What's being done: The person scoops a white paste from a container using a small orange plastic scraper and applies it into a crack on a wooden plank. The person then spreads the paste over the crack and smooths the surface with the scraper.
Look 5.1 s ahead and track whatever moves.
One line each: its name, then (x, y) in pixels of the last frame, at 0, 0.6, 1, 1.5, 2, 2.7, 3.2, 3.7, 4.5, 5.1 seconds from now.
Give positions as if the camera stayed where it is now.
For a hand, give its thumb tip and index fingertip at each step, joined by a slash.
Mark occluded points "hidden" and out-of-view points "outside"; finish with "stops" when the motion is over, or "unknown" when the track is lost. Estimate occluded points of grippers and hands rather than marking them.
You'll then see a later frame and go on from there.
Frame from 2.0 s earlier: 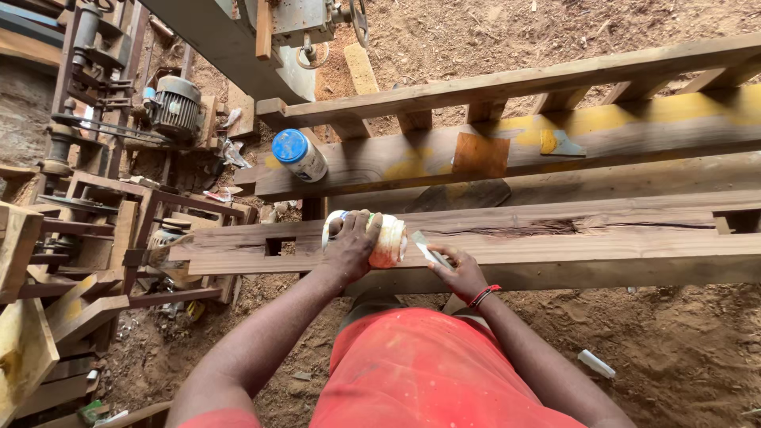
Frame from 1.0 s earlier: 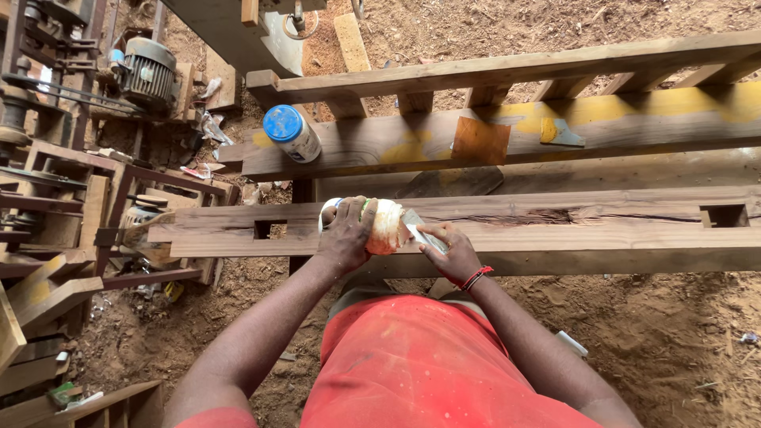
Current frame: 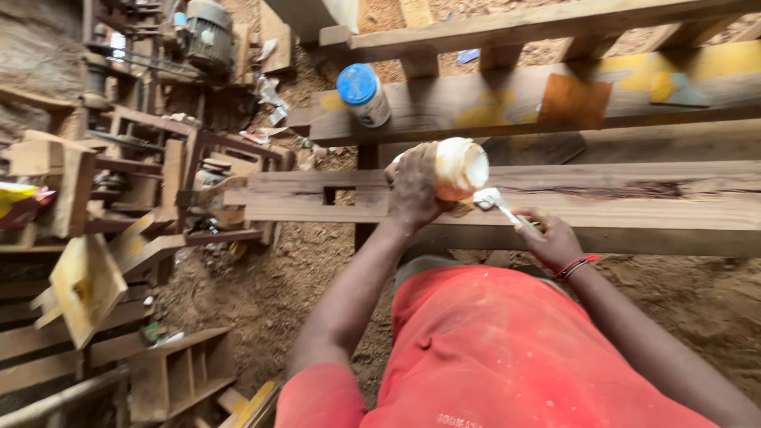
white glue jar: (442, 170) (440, 183) (451, 191) (453, 170) (432, 95) (418, 103) stops
small metal scraper blade: (499, 204) (503, 204) (508, 210) (503, 209) (501, 208) (492, 201) (453, 207) (504, 204) (486, 201) (446, 207)
left hand: (459, 198)/(434, 144) (437, 206)/(451, 166) (451, 217)/(461, 170) (460, 202)/(434, 157) (437, 135)/(418, 101) (415, 161)/(394, 140) (407, 227)/(398, 213) (404, 256)/(400, 247) (380, 233)/(380, 230) (382, 232)/(386, 225)
right hand: (519, 228)/(518, 211) (514, 223)/(510, 203) (509, 225)/(506, 202) (520, 232)/(519, 214) (509, 228)/(511, 208) (503, 221)/(506, 213) (472, 218)/(460, 215) (527, 223)/(511, 214) (508, 210)/(492, 207) (456, 222)/(460, 220)

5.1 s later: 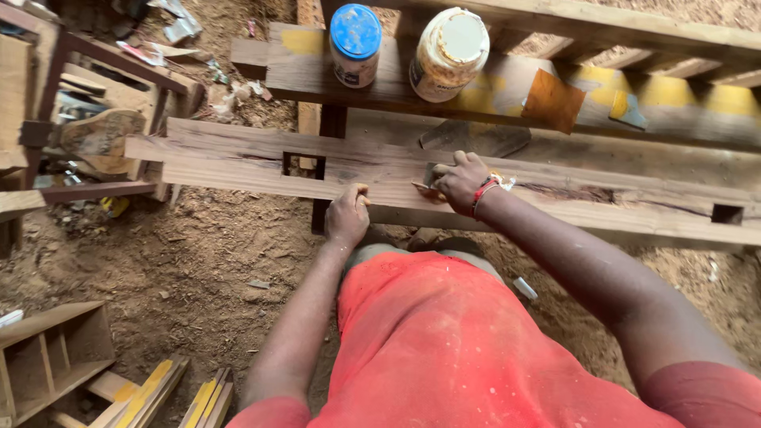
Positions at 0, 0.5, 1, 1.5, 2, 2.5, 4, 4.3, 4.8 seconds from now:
small metal scraper blade: (433, 177) (466, 183) (484, 186) (513, 190) (525, 191) (538, 194) (478, 180) (496, 187) (513, 190)
left hand: (359, 195)/(364, 188) (364, 196)/(362, 188) (353, 190)/(353, 189) (352, 194)/(351, 188) (352, 188)/(348, 185) (352, 190)/(348, 186) (368, 186)/(360, 183) stops
right hand: (443, 194)/(445, 192) (479, 202)/(479, 200) (507, 198)/(486, 195) (525, 207)/(514, 196) (539, 211)/(526, 195) (551, 214)/(536, 200) (494, 195)/(485, 191) (506, 206)/(498, 197) (520, 208)/(516, 192)

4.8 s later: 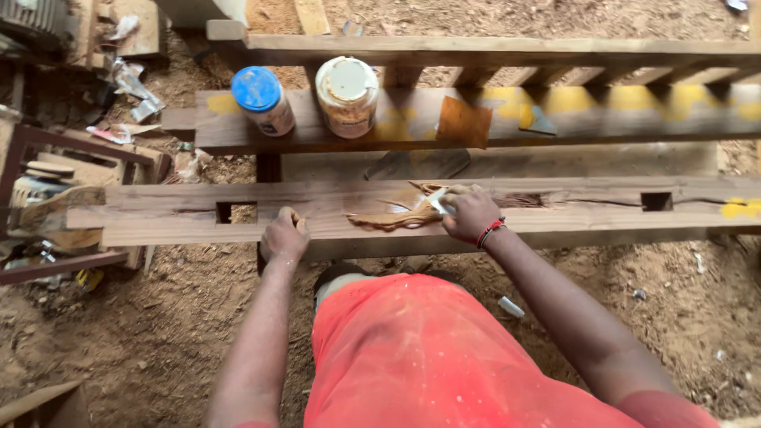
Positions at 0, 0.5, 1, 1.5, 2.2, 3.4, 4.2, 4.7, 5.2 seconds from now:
small metal scraper blade: (439, 201) (354, 215) (385, 214) (407, 205) (458, 204) (393, 218) (427, 245) (453, 232) (475, 215)
left hand: (303, 221)/(296, 219) (313, 218)/(305, 217) (313, 219)/(306, 219) (309, 221)/(304, 221) (308, 222)/(299, 220) (370, 238)/(408, 226) (403, 267)/(412, 246) (416, 249)/(423, 239) (415, 244)/(419, 233)
right hand: (448, 217)/(443, 202) (373, 228)/(362, 226) (403, 223)/(402, 225) (428, 215)/(425, 217) (472, 224)/(464, 208) (418, 226)/(411, 225) (448, 244)/(439, 256) (468, 237)/(460, 243) (502, 223)/(484, 217)

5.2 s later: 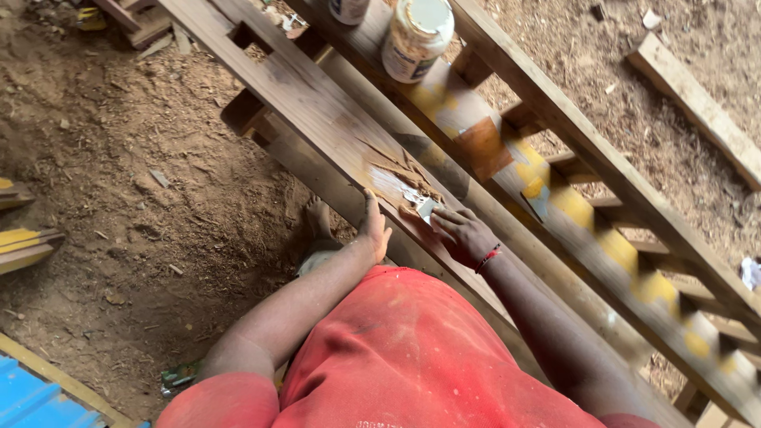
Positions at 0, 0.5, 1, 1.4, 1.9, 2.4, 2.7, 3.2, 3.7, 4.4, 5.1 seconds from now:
small metal scraper blade: (427, 210) (447, 223) (460, 242) (410, 142) (435, 181) (443, 195) (444, 210) (441, 220) (421, 185) (436, 197) (456, 221)
left hand: (362, 191)/(372, 198) (371, 190)/(377, 197) (407, 211)/(409, 221) (405, 186)/(407, 184) (398, 153)/(408, 141) (407, 156)/(417, 145) (411, 165)/(417, 158) (403, 174)/(408, 169) (380, 167)/(388, 166) (380, 178)/(385, 175) (396, 172)/(402, 171)
right hand: (441, 236)/(432, 218) (450, 251)/(444, 235) (465, 262)/(463, 246) (418, 155)/(410, 143) (436, 189)/(434, 180) (442, 213)/(440, 199) (439, 227)/(440, 205) (442, 237)/(443, 221) (435, 210)/(416, 196) (449, 212)/(436, 209) (451, 241)/(448, 226)

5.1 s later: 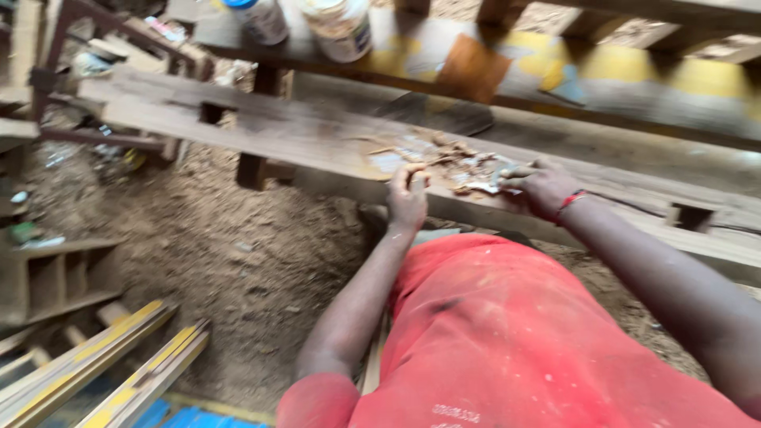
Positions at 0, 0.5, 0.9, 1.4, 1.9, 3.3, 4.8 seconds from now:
small metal scraper blade: (504, 180) (520, 185) (435, 149) (476, 153) (509, 182) hidden (514, 205)
left hand: (420, 173)/(424, 168) (415, 172)/(419, 167) (416, 166)/(419, 161) (405, 174)/(408, 170) (441, 178)/(443, 173) (372, 223)/(374, 217) (456, 226)/(429, 227)
right hand: (511, 202)/(499, 188) (528, 197)/(520, 185) (449, 156)/(443, 155) (492, 167)/(482, 163) (510, 201)/(507, 182) (407, 178)/(401, 173) (529, 209)/(504, 213)

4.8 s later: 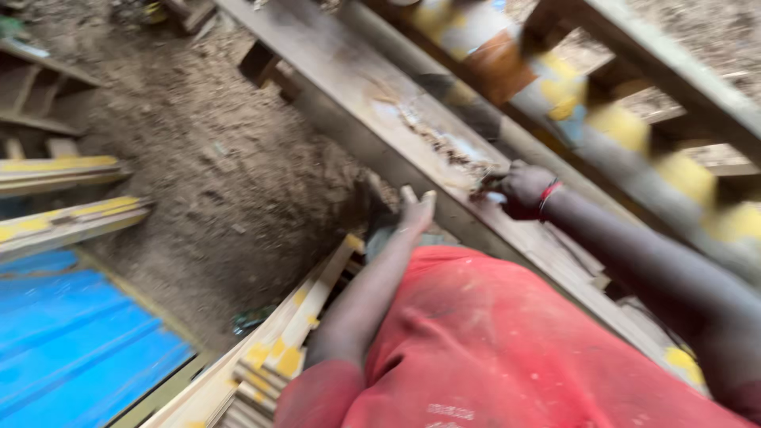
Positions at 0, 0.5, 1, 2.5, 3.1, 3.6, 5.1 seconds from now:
small metal scraper blade: (491, 190) (519, 216) (479, 145) (483, 165) (499, 191) (519, 213) (573, 253)
left hand: (431, 194)/(407, 186) (446, 198)/(433, 199) (416, 169)/(404, 170) (402, 160)/(405, 166) (387, 152)/(389, 156) (398, 169)/(387, 165) (419, 197)/(426, 184)
right hand: (502, 199)/(479, 194) (520, 233)/(516, 215) (482, 159)/(480, 141) (494, 183)/(480, 175) (494, 207)/(500, 187) (517, 223)/(517, 214) (566, 258)/(588, 250)

